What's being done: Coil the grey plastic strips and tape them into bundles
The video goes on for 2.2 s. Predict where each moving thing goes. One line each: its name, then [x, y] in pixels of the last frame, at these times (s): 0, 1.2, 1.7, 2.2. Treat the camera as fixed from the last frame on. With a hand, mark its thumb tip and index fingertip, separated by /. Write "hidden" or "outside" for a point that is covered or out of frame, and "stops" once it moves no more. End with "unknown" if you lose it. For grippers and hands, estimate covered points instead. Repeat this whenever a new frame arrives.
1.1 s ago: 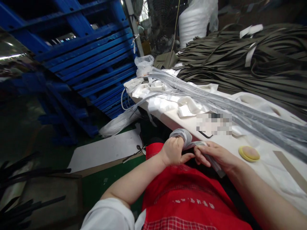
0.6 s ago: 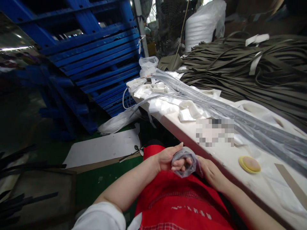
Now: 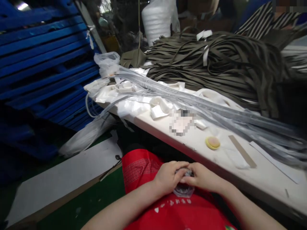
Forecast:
grey plastic-sleeved strip: [185, 184] [178, 182] [179, 180] [180, 180]
left hand: [185, 169]/[189, 165] [180, 167]/[179, 175] stops
right hand: [181, 180]/[184, 181] [248, 156]/[247, 156] [249, 156]/[247, 155] [251, 156]/[250, 155]

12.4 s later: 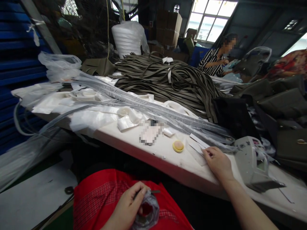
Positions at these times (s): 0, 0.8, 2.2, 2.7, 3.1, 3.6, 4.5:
grey plastic-sleeved strip: [146, 210] [145, 212] [148, 203] [147, 203] [152, 203] [147, 212] [147, 215]
brown and white paper strip: [198, 149] [194, 150] [194, 148] [197, 148] [170, 167] [146, 191] [143, 190]
left hand: [148, 188]/[147, 198] [147, 190]/[148, 198] [150, 183]/[149, 193] [149, 182]/[150, 192] [155, 188]/[158, 191] [147, 183]/[150, 199] [153, 194]/[156, 197]
right hand: [204, 149]/[204, 150] [197, 154]/[197, 155] [198, 153]/[198, 156] [199, 152]/[199, 155] [178, 167]/[179, 173] [160, 186]/[152, 188] [153, 190]/[157, 199]

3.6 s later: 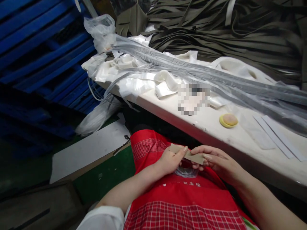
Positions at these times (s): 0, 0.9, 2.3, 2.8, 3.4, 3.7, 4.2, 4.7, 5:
grey plastic-sleeved strip: [186, 169] [188, 171] [189, 168] [192, 174] [184, 164] [184, 164] [187, 167] [191, 171] [190, 169]
brown and white paper strip: [187, 154] [184, 152] [189, 152] [189, 154] [193, 177] [188, 174] [190, 169] [198, 167] [195, 163]
short brown paper strip: hidden hidden [283, 119] [265, 121] stops
left hand: [187, 147]/[188, 160] [195, 159]/[195, 161] [192, 157]/[193, 160] [195, 162]/[195, 163] [184, 150]/[190, 155] [183, 151]/[189, 155] [187, 155]/[192, 158] [196, 168]/[195, 170] [195, 165]/[194, 166]
right hand: [204, 155]/[193, 153] [195, 156]/[197, 163] [298, 139]/[301, 135] [200, 157]/[186, 150] [194, 173]/[187, 168] [193, 175]/[189, 173] [197, 175]/[190, 171] [200, 152]/[199, 166] [191, 158]/[191, 159]

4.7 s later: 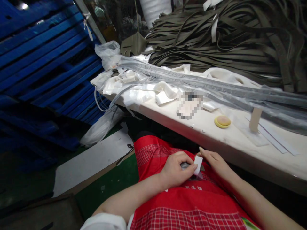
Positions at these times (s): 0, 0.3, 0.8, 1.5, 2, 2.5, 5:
grey plastic-sleeved strip: [192, 169] [190, 167] [192, 165] [189, 167] [199, 158] [223, 147] [211, 139]
brown and white paper strip: [198, 165] [195, 161] [193, 160] [193, 168] [204, 155] [223, 144] [208, 145]
left hand: [196, 165]/[195, 168] [194, 162]/[193, 164] [193, 162]/[189, 157] [195, 167]/[193, 167] [210, 152]/[208, 150] [228, 141]/[223, 139] [210, 145]/[215, 141]
right hand: [198, 151]/[199, 165] [190, 156]/[192, 159] [195, 150]/[191, 156] [195, 162]/[193, 165] [212, 161]/[203, 152] outside [215, 148]/[207, 140]

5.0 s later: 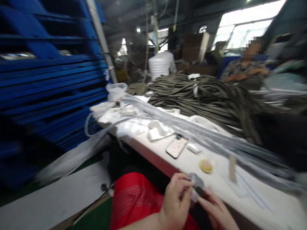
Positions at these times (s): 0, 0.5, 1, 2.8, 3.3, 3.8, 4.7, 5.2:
grey plastic-sleeved strip: [196, 187] [294, 175] hidden hidden hidden hidden hidden hidden
brown and white paper strip: [194, 194] outside hidden hidden hidden hidden hidden hidden
grey plastic-sleeved strip: hidden hidden hidden [106, 150] [148, 186] [152, 182] [150, 193] [142, 188]
right hand: [200, 198]/[193, 187] [285, 182]/[293, 183] outside [155, 196]/[158, 206] [149, 154]/[148, 156] [155, 170]/[154, 181] [151, 185]/[155, 203] [148, 209]/[149, 218]

